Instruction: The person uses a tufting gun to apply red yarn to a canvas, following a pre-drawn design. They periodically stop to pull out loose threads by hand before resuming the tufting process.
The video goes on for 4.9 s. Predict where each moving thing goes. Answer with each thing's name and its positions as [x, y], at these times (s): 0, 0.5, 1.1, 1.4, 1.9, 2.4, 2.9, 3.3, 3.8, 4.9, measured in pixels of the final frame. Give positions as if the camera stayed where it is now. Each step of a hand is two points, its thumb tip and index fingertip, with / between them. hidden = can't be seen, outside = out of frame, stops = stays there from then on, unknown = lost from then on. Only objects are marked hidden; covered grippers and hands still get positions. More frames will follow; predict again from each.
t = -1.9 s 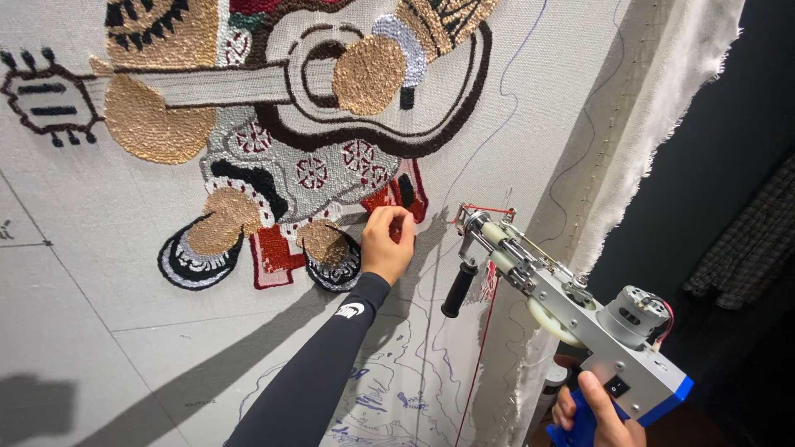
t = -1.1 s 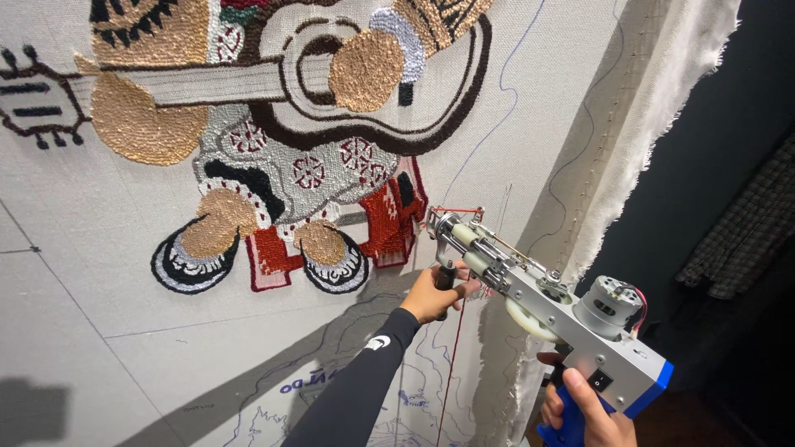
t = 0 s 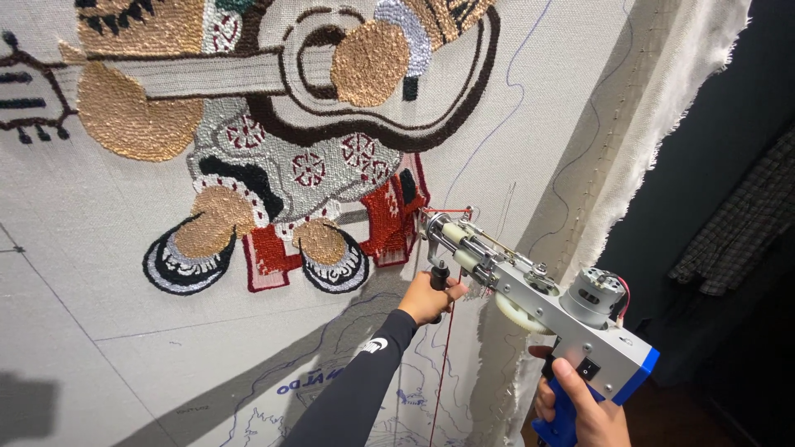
tufting gun: [547, 310] [513, 294] [472, 290] [508, 294] [487, 293] [479, 295] [479, 296] [480, 296] [482, 292] [555, 311]
left hand: [466, 288]/[458, 291] [446, 263]/[447, 265] [421, 253]/[411, 253] [425, 253]/[410, 259] [417, 246]/[406, 262] [416, 247]/[400, 268] [414, 247]/[399, 263] [413, 245]/[397, 263] [411, 240]/[399, 258] [464, 277]/[472, 272]
right hand: [555, 360]/[537, 353] [502, 342]/[512, 346] [469, 349]/[480, 332] [494, 332]/[495, 337] [471, 343]/[488, 344] [461, 349]/[480, 349] [460, 350]/[475, 356] [460, 350]/[477, 355] [460, 347]/[476, 353] [552, 364]/[542, 345]

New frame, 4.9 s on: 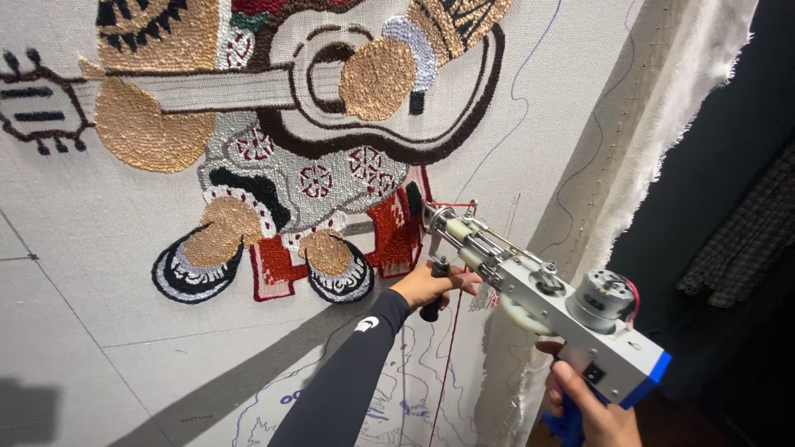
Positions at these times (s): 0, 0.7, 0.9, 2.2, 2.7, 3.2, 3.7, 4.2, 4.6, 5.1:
tufting gun: [556, 313] [450, 332] [401, 339] [382, 377] [374, 374] [374, 378] [374, 387] [382, 390] stops
left hand: [468, 280]/[476, 276] [366, 344]/[374, 342] [329, 363]/[337, 367] [317, 399]/[319, 401] [311, 404]/[316, 402] [312, 405]/[310, 401] [313, 411]/[311, 406] [319, 412]/[312, 408] [317, 414]/[309, 412] [316, 414]/[307, 412]
right hand: [554, 365]/[544, 347] [550, 352]/[498, 332] [504, 270]/[472, 265] [427, 225]/[432, 225] [433, 243]/[441, 240] [428, 242]/[432, 240] [440, 238]/[443, 238] [435, 244]/[438, 242] [426, 247]/[429, 232] [415, 258]/[426, 224]

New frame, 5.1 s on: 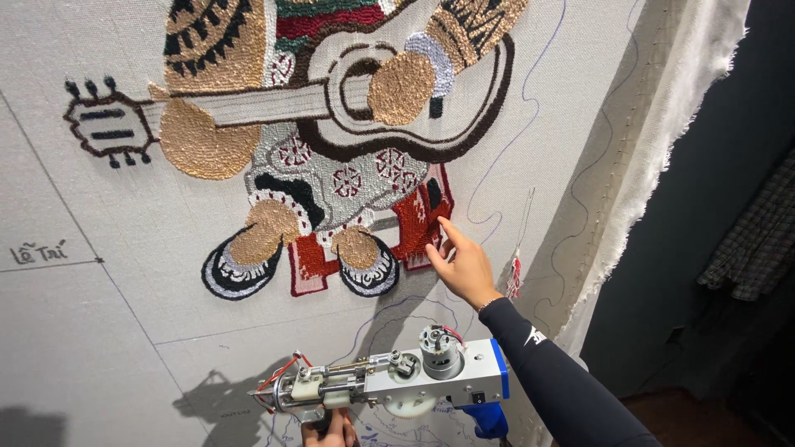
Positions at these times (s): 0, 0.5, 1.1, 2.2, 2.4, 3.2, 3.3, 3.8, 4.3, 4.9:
tufting gun: [405, 381] [400, 380] [425, 371] [582, 353] [598, 337] [586, 290] [584, 285] [578, 278] [569, 276] [514, 275]
left hand: [340, 404]/[331, 403] [338, 404]/[333, 402] [354, 391]/[369, 393] [479, 345]/[471, 334] [492, 326]/[486, 325] [493, 282]/[488, 272] [491, 279]/[489, 278] [483, 284]/[484, 285] [481, 280]/[478, 284] [457, 256]/[438, 265]
right hand: [430, 248]/[439, 217] [434, 256]/[445, 215] [536, 387]/[471, 388] [622, 416]/[595, 417] [631, 402]/[612, 404] [608, 341]/[596, 348] [603, 336]/[590, 344] [594, 325]/[583, 334] [585, 322]/[578, 326] [515, 321]/[526, 323]

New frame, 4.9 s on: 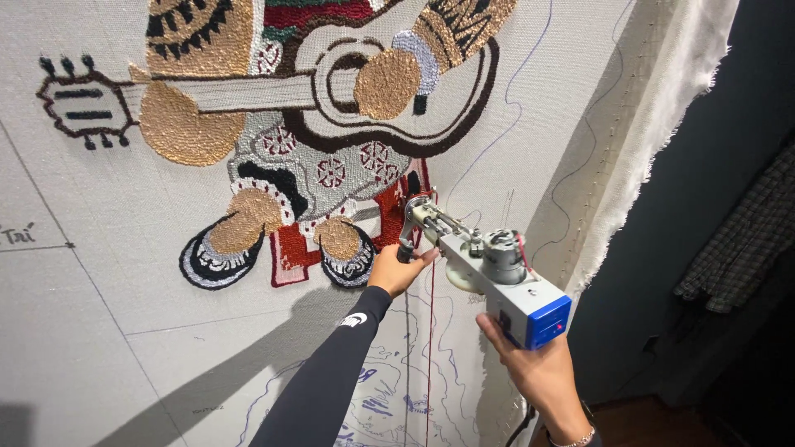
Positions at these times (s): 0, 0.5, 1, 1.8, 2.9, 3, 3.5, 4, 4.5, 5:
tufting gun: [487, 273] [484, 280] [484, 282] [477, 281] [472, 281] [470, 281] [468, 277] [468, 277] [466, 273] [463, 271]
left hand: [433, 254]/[415, 262] [408, 249]/[392, 259] [403, 246]/[387, 258] [403, 240]/[388, 253] [400, 238]/[385, 248] [400, 238]/[385, 249] [398, 234]/[383, 246] [398, 231]/[383, 242] stops
right hand: [484, 318]/[495, 320] [472, 323]/[482, 340] [466, 325]/[476, 343] [462, 331]/[474, 335] [456, 327]/[478, 338] [455, 326]/[478, 335] [454, 324]/[475, 313] [453, 324]/[475, 315] [451, 322]/[472, 309] [449, 320]/[469, 311]

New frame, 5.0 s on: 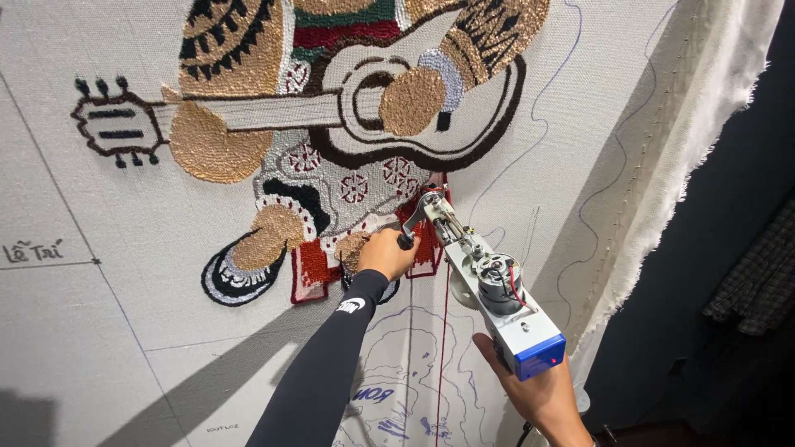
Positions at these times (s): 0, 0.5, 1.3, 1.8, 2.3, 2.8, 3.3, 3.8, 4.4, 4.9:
tufting gun: [487, 288] [486, 287] [490, 290] [558, 303] [586, 308] [593, 311] [586, 312] [572, 300] [564, 283] [545, 271]
left hand: [417, 240]/[406, 253] [417, 239]/[406, 253] [418, 237]/[407, 250] [484, 277]/[483, 272] [497, 283]/[493, 285] [448, 231]/[458, 244] [456, 262]/[445, 269] [480, 283]/[477, 269] [478, 275]/[475, 278] [476, 255]/[472, 259]
right hand: [476, 340]/[495, 330] [475, 340]/[494, 327] [478, 340]/[496, 332] [562, 360]/[559, 339] [597, 369]/[594, 334] [603, 370]/[595, 341] [595, 369]/[576, 350] [587, 354]/[571, 338] [574, 334]/[558, 332] [550, 315]/[544, 316]

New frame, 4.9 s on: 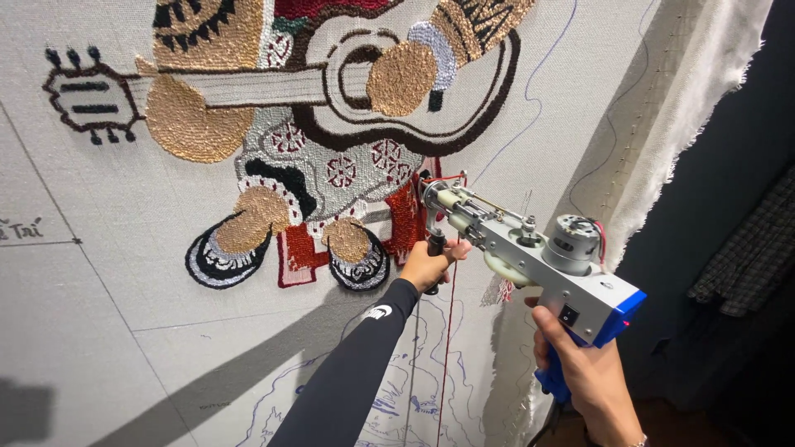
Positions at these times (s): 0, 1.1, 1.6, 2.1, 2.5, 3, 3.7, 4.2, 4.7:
tufting gun: [534, 263] [518, 257] [507, 260] [504, 261] [505, 263] [506, 260] [576, 283] [612, 300] [596, 303]
left hand: [466, 247]/[462, 251] [456, 245]/[444, 246] [448, 245]/[438, 250] [445, 243]/[430, 246] [447, 244]/[431, 246] [445, 240]/[428, 245] [483, 261]/[490, 264] [450, 217]/[432, 215] [433, 215]/[429, 213]
right hand: [537, 309]/[531, 310] [511, 322]/[521, 309] [504, 318]/[516, 318] [499, 319]/[506, 328] [496, 319]/[506, 334] [496, 315]/[504, 337] [582, 347]/[568, 329] [620, 365]/[604, 334] [603, 364]/[583, 344]

